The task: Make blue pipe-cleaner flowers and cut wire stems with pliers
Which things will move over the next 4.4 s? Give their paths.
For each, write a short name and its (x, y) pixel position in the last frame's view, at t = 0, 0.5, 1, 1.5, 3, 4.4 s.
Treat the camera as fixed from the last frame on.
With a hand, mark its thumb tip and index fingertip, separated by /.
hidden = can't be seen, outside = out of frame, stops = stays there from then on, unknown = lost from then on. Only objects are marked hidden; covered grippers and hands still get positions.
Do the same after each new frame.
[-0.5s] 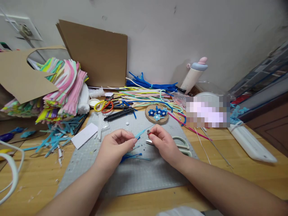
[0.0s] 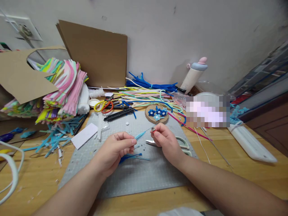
red lighter: (153, 131) (161, 130) (158, 131) (156, 129) (156, 126) (153, 129)
light blue pipe-cleaner petal: (140, 136) (126, 130) (129, 131) stops
dark blue pipe-cleaner petal: (125, 149) (125, 149) (127, 148) (128, 135) (135, 130) (136, 132)
left hand: (138, 140)/(133, 143) (124, 135)/(123, 136) (126, 150)/(124, 149) (130, 136)/(126, 139) (133, 131)/(128, 133) (134, 132)/(129, 135)
right hand: (153, 131)/(154, 134) (162, 124)/(157, 130) (158, 127)/(156, 132) (157, 129)/(157, 133) (155, 128)/(158, 129) (152, 131)/(154, 131)

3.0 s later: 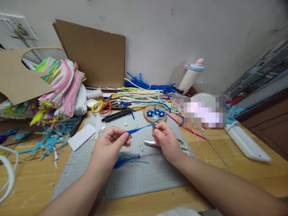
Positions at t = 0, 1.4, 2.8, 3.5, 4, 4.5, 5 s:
red lighter: (154, 127) (151, 130) (149, 132) (147, 134) (145, 135) (149, 134) (148, 134)
dark blue pipe-cleaner petal: (132, 131) (134, 133) (134, 132) (137, 135) (136, 134) (136, 135) (138, 136)
left hand: (131, 132)/(126, 134) (132, 134)/(128, 136) (133, 134)/(128, 137) (136, 136)/(131, 139) (135, 136)/(130, 138) (138, 141)/(132, 140) (140, 143)/(134, 142)
right hand: (154, 129)/(156, 130) (150, 132)/(153, 132) (149, 132)/(151, 135) (145, 136)/(149, 136) (144, 137)/(148, 139) (148, 134)/(151, 136) (147, 136)/(150, 136)

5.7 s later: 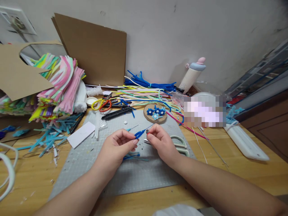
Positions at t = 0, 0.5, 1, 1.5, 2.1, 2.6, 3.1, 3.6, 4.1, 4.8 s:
red lighter: (148, 133) (147, 133) (151, 129) (152, 129) (151, 130) (152, 129) (156, 127) (156, 125) (156, 125) (154, 128)
dark blue pipe-cleaner petal: (139, 134) (139, 134) (127, 125) (122, 130) stops
light blue pipe-cleaner petal: hidden hidden (115, 155) (115, 155) (119, 147) (129, 131) (131, 130) (133, 135) stops
left hand: (140, 141)/(134, 140) (139, 140)/(134, 140) (129, 129)/(124, 130) (121, 131)/(121, 129) (117, 149)/(114, 152) (130, 134)/(126, 131) (131, 134)/(126, 137) (131, 138)/(129, 142) stops
right hand: (146, 134)/(150, 136) (146, 135)/(149, 136) (151, 129)/(154, 133) (153, 129)/(155, 133) (151, 129)/(154, 133) (151, 130)/(154, 132) (156, 127)/(157, 127) (155, 127)/(157, 128) (156, 127)/(158, 128) (153, 131)/(156, 130)

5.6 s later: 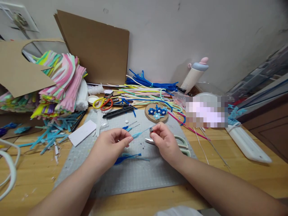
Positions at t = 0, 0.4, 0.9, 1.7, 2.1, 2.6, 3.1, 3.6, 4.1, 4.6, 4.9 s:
red lighter: (151, 131) (149, 133) (147, 135) (147, 135) (148, 135) (147, 135) (150, 132) (154, 129) stops
light blue pipe-cleaner petal: (136, 135) (136, 136) (136, 136) (136, 135) (136, 134) (136, 135) (131, 130) (124, 129) (119, 126) (122, 125) (122, 125)
dark blue pipe-cleaner petal: (119, 160) (119, 160) (119, 160) (119, 160) (119, 160) (119, 160) (119, 160) (119, 160) (119, 160) (121, 159) (126, 139)
left hand: (135, 137)/(131, 141) (134, 138)/(132, 142) (135, 138)/(132, 142) (135, 138)/(132, 140) (132, 138)/(132, 141) (131, 140)/(134, 143) (127, 135)/(127, 137) (119, 131)/(119, 132) (119, 127)/(120, 125) (116, 162)/(115, 162) (125, 142)/(121, 144)
right hand: (150, 134)/(153, 133) (147, 136)/(150, 134) (145, 138)/(148, 136) (146, 137)/(148, 138) (146, 137)/(149, 137) (146, 138)/(148, 137) (149, 134)/(151, 135) (155, 130)/(156, 132) stops

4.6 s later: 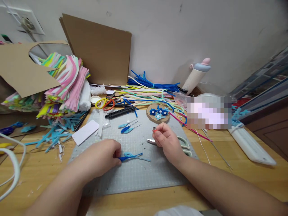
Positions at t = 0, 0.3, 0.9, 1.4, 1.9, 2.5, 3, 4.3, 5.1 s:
red lighter: (154, 130) (156, 129) (156, 128) (157, 127) (157, 127) (161, 127) (158, 127) (187, 139) (145, 137)
dark blue pipe-cleaner petal: (123, 158) (128, 139) (133, 130) (134, 131) (135, 132) (138, 137) (138, 137) (128, 124) (137, 130)
left hand: (117, 161)/(117, 161) (126, 141)/(123, 144) (132, 132)/(127, 132) (134, 134)/(129, 134) (133, 134)/(129, 135) (134, 141)/(133, 139) (134, 141)/(133, 138) (129, 127)/(124, 127) (143, 138)/(140, 139)
right hand: (154, 131)/(156, 132) (156, 130)/(156, 132) (155, 130)/(158, 132) (157, 129)/(158, 130) (157, 128)/(158, 130) (158, 129)/(160, 129) (157, 130)/(159, 130) (175, 117)/(176, 132) (144, 140)/(142, 143)

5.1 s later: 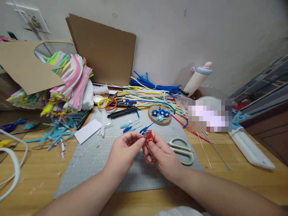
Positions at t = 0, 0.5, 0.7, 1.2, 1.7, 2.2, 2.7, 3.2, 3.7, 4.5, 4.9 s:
red lighter: (149, 137) (149, 138) (148, 138) (148, 139) (150, 137) (163, 130) (162, 129) (161, 127) (160, 127) (159, 127) (155, 130)
dark blue pipe-cleaner petal: (144, 130) (143, 130) (143, 131) (142, 131) (140, 128) (131, 127) (138, 127) (139, 129) (140, 130) stops
left hand: (147, 138)/(144, 139) (147, 139)/(144, 140) (147, 140)/(144, 140) (146, 139)/(143, 141) (143, 135)/(141, 137) (129, 127)/(120, 134) (139, 131)/(135, 134) (139, 131)/(135, 132) (140, 132)/(136, 133) stops
right hand: (149, 140)/(146, 143) (147, 142)/(148, 147) (147, 142)/(147, 148) (146, 142)/(147, 147) (148, 141)/(147, 143) (167, 124)/(156, 131) (163, 125)/(158, 133) (159, 127)/(158, 132) (158, 128)/(157, 133) (157, 128)/(157, 134) (154, 132)/(154, 136)

